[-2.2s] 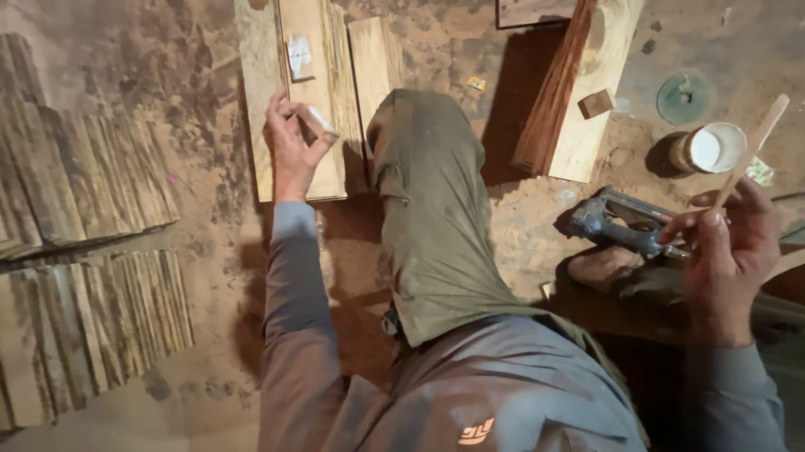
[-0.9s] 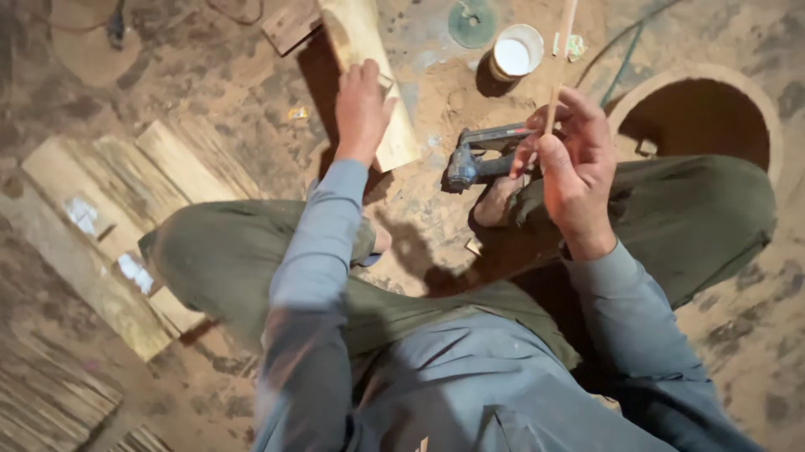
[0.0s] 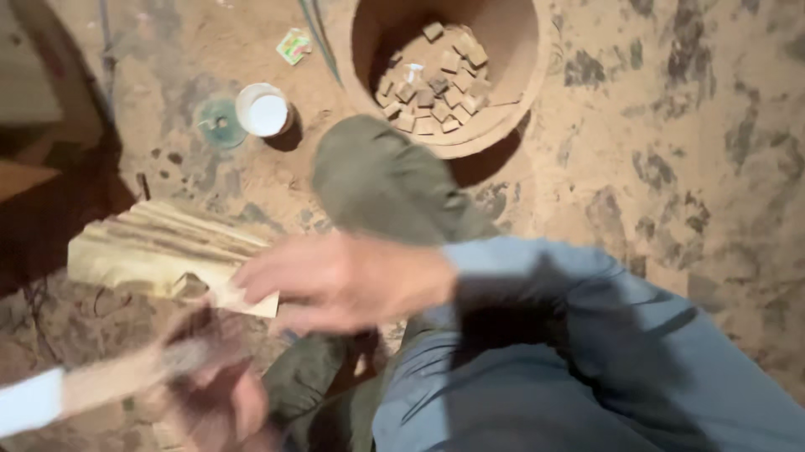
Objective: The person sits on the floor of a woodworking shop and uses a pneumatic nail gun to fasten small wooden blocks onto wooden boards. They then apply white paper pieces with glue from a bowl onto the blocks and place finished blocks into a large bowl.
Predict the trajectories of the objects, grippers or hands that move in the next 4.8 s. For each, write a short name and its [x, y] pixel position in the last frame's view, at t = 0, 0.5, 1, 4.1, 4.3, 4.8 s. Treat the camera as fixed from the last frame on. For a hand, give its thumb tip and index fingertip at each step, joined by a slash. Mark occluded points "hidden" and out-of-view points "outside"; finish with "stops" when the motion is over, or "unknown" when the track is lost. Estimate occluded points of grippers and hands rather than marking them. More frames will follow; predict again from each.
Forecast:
flat wooden glue spreader: [113, 380] hidden hidden hidden [73, 259] [275, 129]
left hand: [156, 356]/[169, 311] [118, 402]/[124, 383] [132, 405]/[133, 395] [74, 439]/[91, 443] [121, 286]/[128, 286] [275, 129]/[283, 133]
right hand: [287, 312]/[266, 284] [431, 76]/[439, 68] [425, 91]/[423, 77] [257, 16]/[256, 12] outside [486, 42]/[493, 34]

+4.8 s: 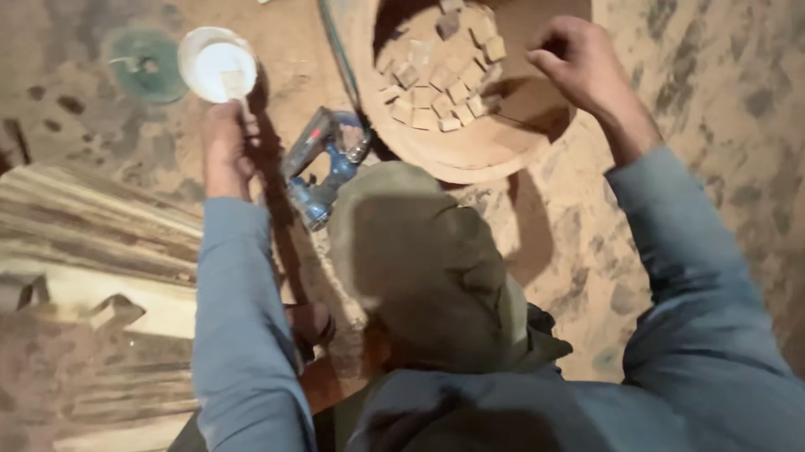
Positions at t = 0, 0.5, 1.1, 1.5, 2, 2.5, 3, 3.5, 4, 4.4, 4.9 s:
pair of small wooden blocks: hidden hidden hidden hidden hidden hidden [480, 12] [221, 355] [203, 306] stops
pair of small wooden blocks: hidden hidden hidden hidden hidden hidden hidden [274, 336] [155, 341] [163, 359] [191, 336]
single small wooden block: hidden hidden hidden hidden hidden hidden hidden hidden hidden [126, 348] [138, 319]
left hand: [235, 93]/[246, 100] [275, 254]/[270, 283] [333, 290]/[328, 306] [339, 286]/[340, 293] [338, 284]/[333, 299] [332, 282]/[325, 298] [274, 295]/[261, 298] [233, 358]/[181, 339] [184, 311]/[174, 303] stops
right hand: [527, 55]/[535, 47] [458, 102]/[448, 84] [466, 113]/[444, 98] [461, 130]/[450, 118] [458, 138]/[452, 119] [447, 114]/[458, 94] [499, 34]/[506, 11] [269, 361]/[244, 321] [121, 350]/[128, 313] [104, 347]/[100, 320] [111, 315]/[124, 295]

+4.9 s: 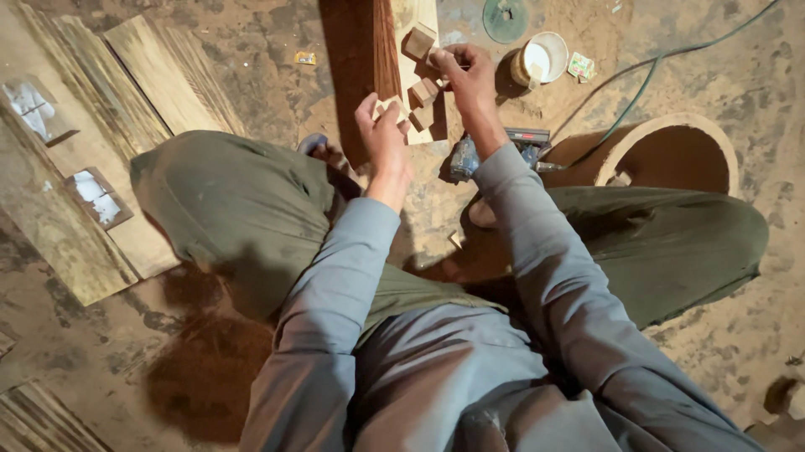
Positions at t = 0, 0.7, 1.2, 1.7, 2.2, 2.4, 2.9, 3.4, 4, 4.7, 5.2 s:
flat wooden glue spreader: [535, 75] [535, 75] [535, 75] [535, 75] [535, 75] [535, 68] [545, 88] [545, 97] [575, 49] [599, 226] [503, 169]
pair of small wooden blocks: [390, 110] [439, 99] [470, 124] [505, 151] [491, 143] [490, 152] [489, 135] [488, 123] [468, 99] [471, 191] [453, 148]
single small wooden block: [441, 63] [420, 80] stops
left hand: [392, 102]/[373, 92] [456, 100]/[447, 85] [480, 132]/[477, 116] [473, 139]/[494, 132] [489, 144]/[494, 116] [492, 153]/[493, 123] [487, 133]/[487, 107] [480, 123]/[491, 94] [442, 124]/[476, 61] [452, 256]/[469, 107] [430, 205]/[459, 87]
right hand: [433, 43]/[434, 48] [459, 131]/[460, 87] [480, 162]/[482, 126] [498, 172]/[515, 137] [541, 64]/[553, 74] [519, 64]/[538, 66] [567, 97]/[561, 92] [549, 104]/[544, 103] [580, 124]/[582, 107] [599, 276]/[628, 250] [532, 232]/[534, 192]

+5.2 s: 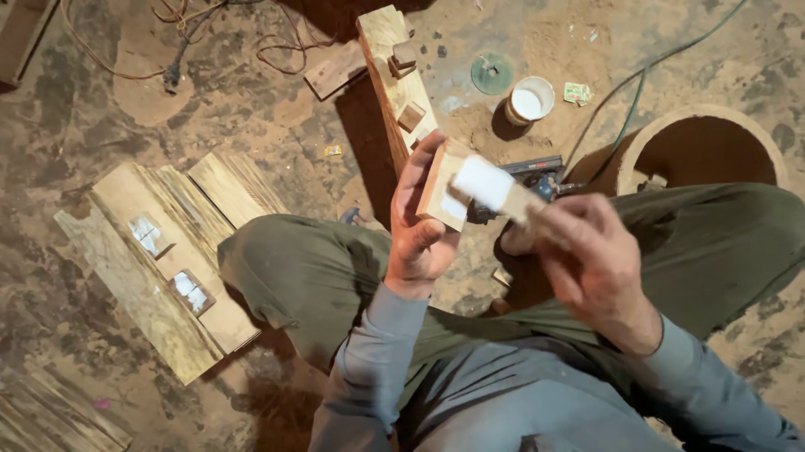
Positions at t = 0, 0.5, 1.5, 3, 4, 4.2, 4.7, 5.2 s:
flat wooden glue spreader: [503, 195] [494, 193] [493, 137] [594, 63] [599, 76] [584, 95] [505, 152] [477, 169]
pair of small wooden blocks: [449, 186] [454, 199] [120, 302] [145, 328] stops
pair of small wooden blocks: [402, 60] [402, 60] [402, 60] [396, 71] [397, 52] [451, 60] [471, 148] [453, 147]
left hand: [434, 233]/[443, 139] [434, 239]/[445, 147] [142, 304]/[90, 291] [397, 84]/[383, 60] [423, 70]/[403, 42] [444, 58]/[443, 37] [456, 174]/[457, 120] [432, 177]/[432, 125]
right hand: [542, 242]/[527, 205] [543, 229]/[530, 195] [520, 182]/[517, 158] [601, 123]/[607, 93] [609, 128]/[616, 99] [587, 137]/[593, 115] [543, 205]/[532, 163] [523, 227]/[507, 192]

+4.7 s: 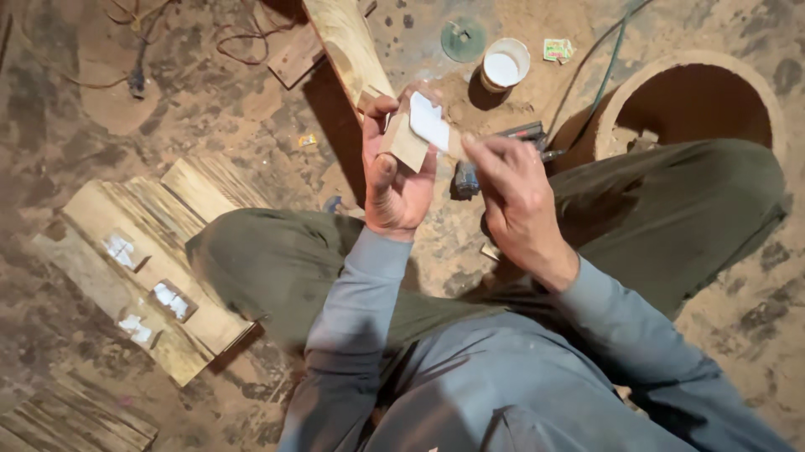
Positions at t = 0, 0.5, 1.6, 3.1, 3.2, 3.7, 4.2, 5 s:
flat wooden glue spreader: [443, 132] [412, 155] [413, 122] [571, 56] [577, 67] [590, 88] [510, 74] [451, 132]
pair of small wooden blocks: [410, 131] [386, 135] [81, 262] [99, 287] stops
pair of small wooden blocks: [394, 151] [394, 151] [394, 151] [390, 153] [395, 158] [387, 158] [407, 134] [382, 118]
left hand: [386, 164]/[390, 104] [360, 170]/[363, 113] [95, 276]/[30, 261] [401, 159]/[384, 148] [399, 158]/[380, 151] [407, 165]/[383, 154] [405, 141]/[399, 121] [360, 150]/[371, 85]
right hand: [489, 182]/[467, 143] [468, 207]/[439, 177] [437, 159]/[430, 136] [577, 83]/[578, 54] [581, 87]/[583, 59] [594, 98]/[588, 89] [536, 104]/[525, 92] [475, 172]/[474, 135]

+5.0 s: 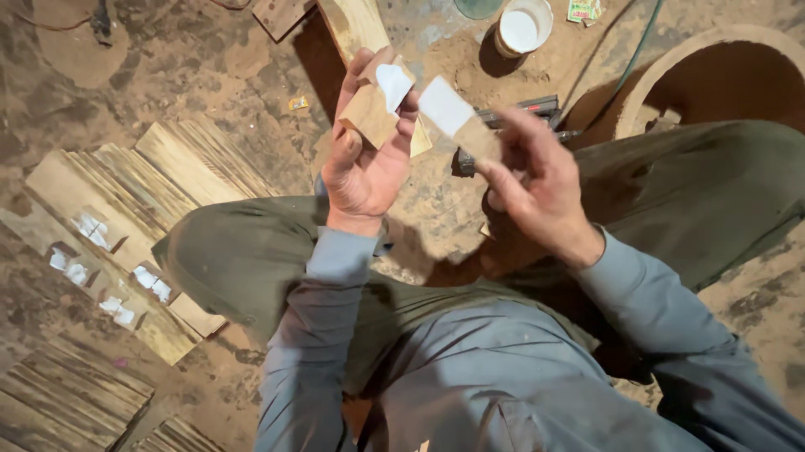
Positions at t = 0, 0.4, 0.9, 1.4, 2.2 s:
flat wooden glue spreader: [459, 119] [433, 111] [423, 127] [499, 38] [492, 45]
pair of small wooden blocks: [380, 103] [406, 112] [387, 100] [213, 147] [77, 183]
left hand: [353, 144]/[368, 59] [388, 153]/[380, 66] [392, 136]/[373, 58] [47, 194]/[27, 178] [83, 184]/[79, 204]
right hand: [483, 166]/[485, 125] [486, 156]/[461, 120] [483, 184]/[458, 146] [510, 102]/[503, 72] [498, 95]/[490, 75]

